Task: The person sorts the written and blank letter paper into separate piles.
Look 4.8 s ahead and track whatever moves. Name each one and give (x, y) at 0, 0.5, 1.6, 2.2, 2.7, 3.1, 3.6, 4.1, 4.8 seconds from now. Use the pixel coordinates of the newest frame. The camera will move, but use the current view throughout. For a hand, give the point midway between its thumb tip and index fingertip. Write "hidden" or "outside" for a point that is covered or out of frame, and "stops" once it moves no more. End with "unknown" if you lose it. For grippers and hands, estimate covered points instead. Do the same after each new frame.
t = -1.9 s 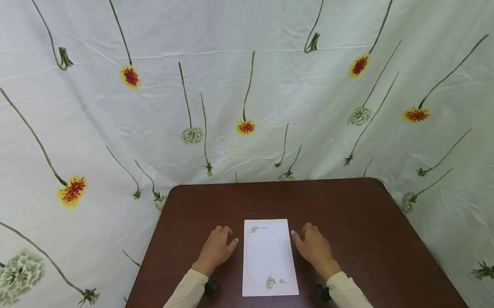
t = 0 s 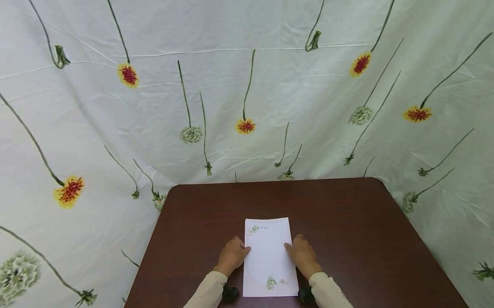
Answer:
written floral letter paper: (269, 255) (269, 255) (269, 254) (269, 255) (268, 254) (267, 250) (249, 247) (221, 250) (207, 256)
left hand: (237, 247) (236, 244) (236, 239) (237, 240) (237, 240) (236, 239) (218, 237) (192, 240) (176, 249)
right hand: (282, 243) (281, 243) (278, 239) (277, 240) (278, 240) (277, 236) (261, 232) (234, 237) (221, 241)

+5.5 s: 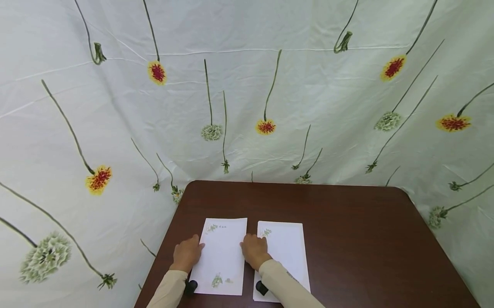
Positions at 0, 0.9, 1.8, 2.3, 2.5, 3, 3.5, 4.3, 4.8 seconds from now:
left hand: (191, 244) (190, 243) (202, 234) (231, 231) (238, 233) (247, 241) (249, 243) stops
right hand: (235, 243) (233, 242) (252, 229) (284, 229) (291, 233) (292, 241) stops

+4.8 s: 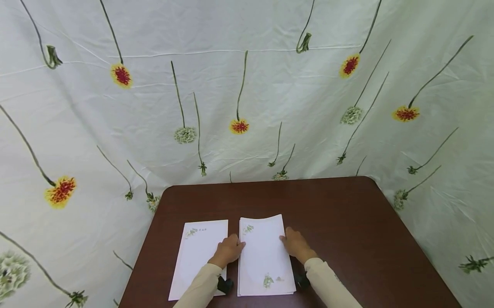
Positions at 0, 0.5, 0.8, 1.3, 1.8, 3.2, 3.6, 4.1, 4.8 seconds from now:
blank floral letter paper: (264, 254) (264, 255) (263, 255) (263, 254) (262, 253) (307, 245) (320, 247) (324, 251) (324, 252)
left hand: (232, 244) (232, 240) (231, 241) (232, 240) (230, 238) (270, 235) (281, 238) (286, 240) (286, 243)
right hand: (273, 236) (272, 236) (270, 237) (271, 235) (270, 234) (316, 231) (327, 232) (331, 235) (332, 236)

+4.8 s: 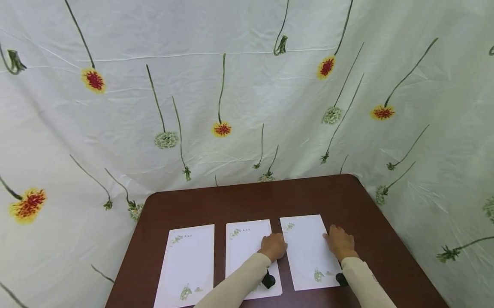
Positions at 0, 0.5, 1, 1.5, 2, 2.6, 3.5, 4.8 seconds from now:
written floral letter paper: (252, 258) (252, 258) (252, 258) (252, 258) (252, 258) (251, 258) (249, 258) (233, 256)
left hand: (273, 244) (270, 242) (245, 233) (220, 242) (220, 246) (220, 246) (219, 245) (201, 236)
right hand: (318, 234) (316, 233) (283, 231) (263, 241) (261, 244) (261, 244) (258, 243) (243, 242)

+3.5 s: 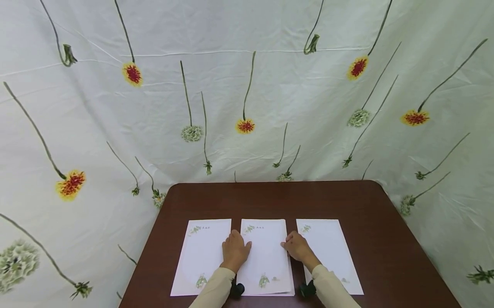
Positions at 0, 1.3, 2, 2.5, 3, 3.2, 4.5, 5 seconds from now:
written floral letter paper: (264, 255) (249, 251) (218, 246) (206, 252) stops
left hand: (235, 239) (219, 229) (187, 228) (174, 236) (174, 238) (174, 237) (232, 243) (234, 246)
right hand: (275, 242) (260, 239) (231, 235) (219, 241) (218, 241) (218, 240) (279, 240) (278, 243)

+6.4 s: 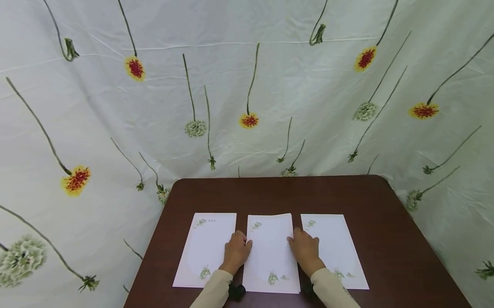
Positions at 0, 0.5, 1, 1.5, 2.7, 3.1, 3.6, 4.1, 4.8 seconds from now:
blank floral letter paper: (270, 252) (270, 251) (271, 251) (274, 249) (326, 248) (330, 249) stops
left hand: (238, 240) (239, 239) (239, 236) (243, 235) (290, 236) (295, 239) (295, 239) (295, 243) (295, 239)
right hand: (281, 238) (280, 236) (281, 236) (284, 234) (338, 235) (341, 235) (341, 236) stops

